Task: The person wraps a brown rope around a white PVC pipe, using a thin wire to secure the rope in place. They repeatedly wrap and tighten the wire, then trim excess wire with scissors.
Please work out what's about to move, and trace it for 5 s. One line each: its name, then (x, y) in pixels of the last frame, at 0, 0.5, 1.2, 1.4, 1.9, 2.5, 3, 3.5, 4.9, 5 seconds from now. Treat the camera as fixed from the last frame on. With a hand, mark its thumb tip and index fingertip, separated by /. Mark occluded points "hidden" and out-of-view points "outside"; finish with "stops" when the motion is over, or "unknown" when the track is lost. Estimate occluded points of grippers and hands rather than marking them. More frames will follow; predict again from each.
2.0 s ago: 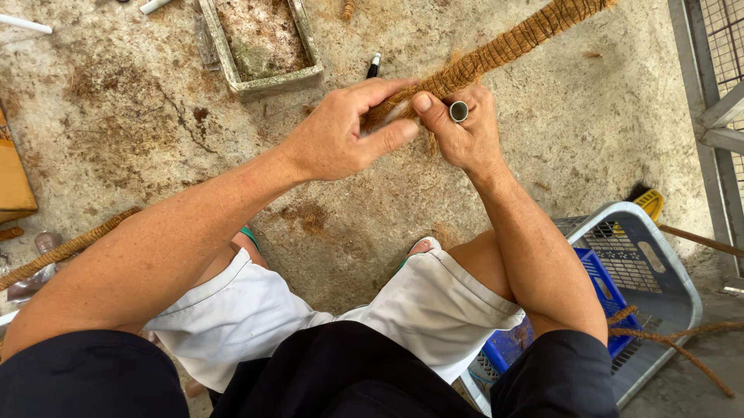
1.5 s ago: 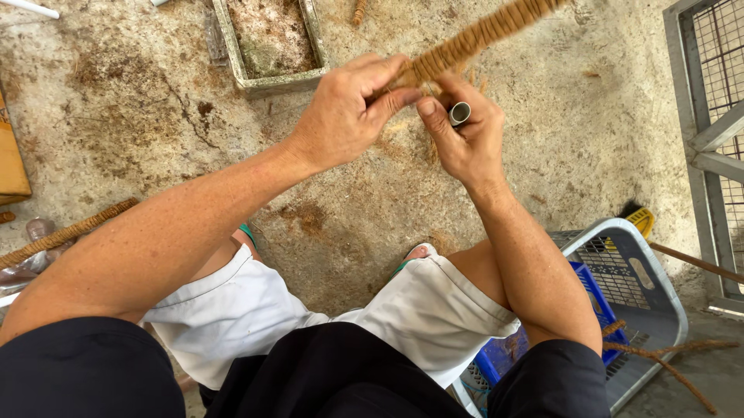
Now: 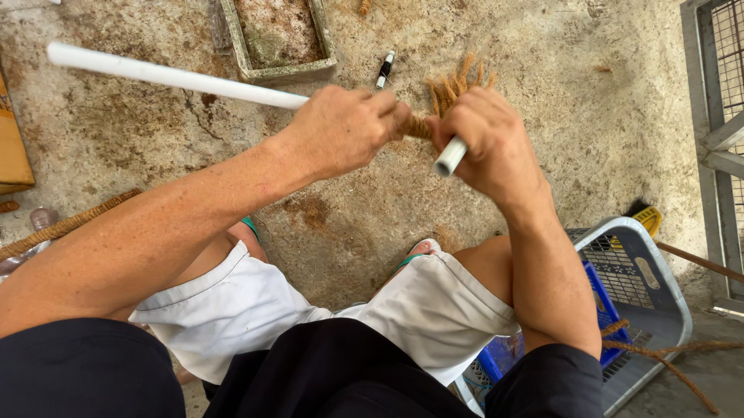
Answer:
white PVC pipe wrapped in brown rope: (355, 113) (374, 158) (391, 95) (385, 98) (376, 90) (358, 143) (424, 165) (386, 91) (361, 87) (353, 81)
short tube spool of thin black wire: (456, 150) (483, 126) (475, 113) (481, 115) (439, 158) (449, 157) (486, 93) (491, 93) (453, 57) (448, 57)
left hand: (393, 126)/(393, 112) (409, 190)/(416, 171) (396, 57)/(412, 80) (398, 62)/(414, 71) (413, 96)/(407, 75) (394, 188)/(399, 166) (435, 161)/(464, 142) (394, 69)/(391, 4) (406, 88)/(431, 57) (405, 86)/(433, 47)
right hand: (426, 127)/(453, 139) (437, 154)/(469, 153) (437, 106)/(444, 125) (437, 110)/(450, 128) (412, 141)/(441, 157) (424, 166)/(447, 162) (437, 107)/(462, 108) (444, 93)/(464, 93) (418, 87)/(477, 7) (417, 93)/(461, 16)

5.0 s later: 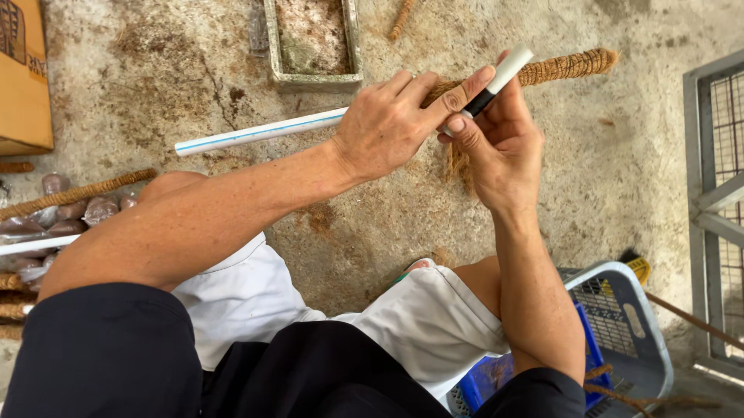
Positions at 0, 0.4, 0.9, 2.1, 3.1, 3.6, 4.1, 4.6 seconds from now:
white PVC pipe wrapped in brown rope: (395, 102) (372, 54) (390, 87) (377, 29) (398, 69) (405, 55) (357, 124) (384, 195)
short tube spool of thin black wire: (486, 93) (422, 110) (513, 87) (432, 101) (477, 125) (442, 137) (476, 131) (425, 182)
left hand: (440, 113)/(475, 83) (419, 45)/outside (432, 91)/(461, 50) (401, 23)/outside (434, 80)/(446, 61) (442, 57)/(422, 72) (383, 108)/(382, 107) (393, 172)/(383, 170)
right hand: (454, 121)/(501, 59) (413, 152)/(464, 76) (498, 91)/(517, 71) (420, 140)/(448, 76) (443, 100)/(448, 143) (416, 115)/(423, 157) (476, 124)/(470, 115) (416, 192)/(432, 179)

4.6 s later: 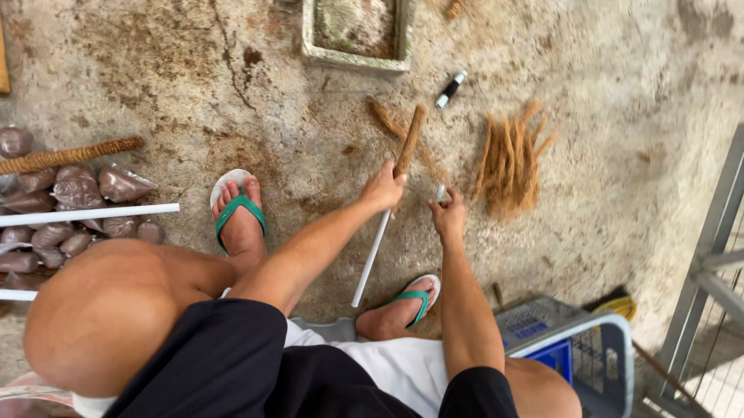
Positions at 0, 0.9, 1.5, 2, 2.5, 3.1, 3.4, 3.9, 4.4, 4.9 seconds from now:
white PVC pipe wrapped in brown rope: (392, 197) (408, 252) (405, 241) (368, 236) (365, 220) (388, 180) (391, 172) (402, 168) (413, 171) (414, 178)
scissors with black and orange handles: hidden hidden outside (372, 48) (541, 138) (473, 187) (447, 203) stops
left hand: (406, 174)/(394, 167) (418, 243)/(412, 236) (419, 225)/(408, 217) (375, 219)/(363, 213) (372, 196)/(361, 190) (402, 163)/(398, 157) (408, 158)/(401, 145) (414, 155)/(410, 149) (426, 164)/(425, 158) (430, 169)/(429, 160)
right hand: (428, 198)/(447, 184) outside outside (393, 40)/(384, 48) (550, 143)/(553, 128) (499, 182)/(488, 170) (442, 200)/(445, 182) (443, 220)/(436, 194) (453, 206)/(416, 204) (458, 205)/(423, 205)

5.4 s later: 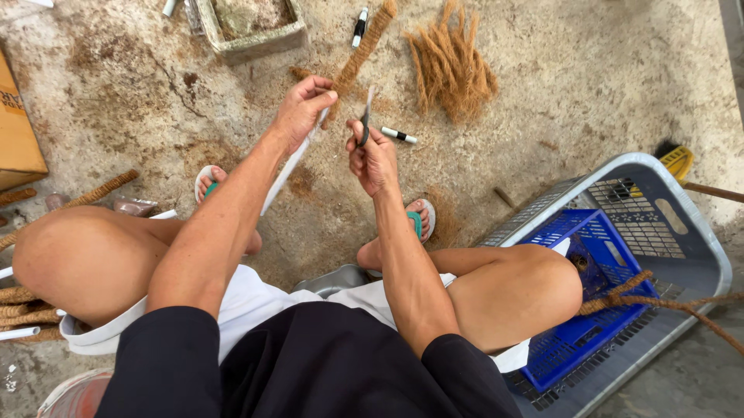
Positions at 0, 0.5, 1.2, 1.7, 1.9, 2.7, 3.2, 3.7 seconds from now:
white PVC pipe wrapped in brown rope: (325, 104) (327, 71) (388, 129) (385, 138) (387, 139) (383, 139) (381, 150) (378, 145)
scissors with black and orange handles: (365, 120) (404, 49) (441, 80) (451, 102) (452, 105) stops
left hand: (336, 94)/(336, 87) (342, 39)/(346, 24) (391, 88)/(413, 77) (408, 120)/(412, 93) (413, 122)/(411, 89) (415, 123)/(407, 79) (418, 130)/(409, 84) (410, 115)/(408, 76)
right hand: (358, 125)/(348, 123) (393, 83)/(421, 30) (442, 114)/(451, 59) (445, 134)/(459, 77) (454, 129)/(457, 87) (449, 142)/(466, 85) (462, 129)/(466, 87) (448, 136)/(466, 88)

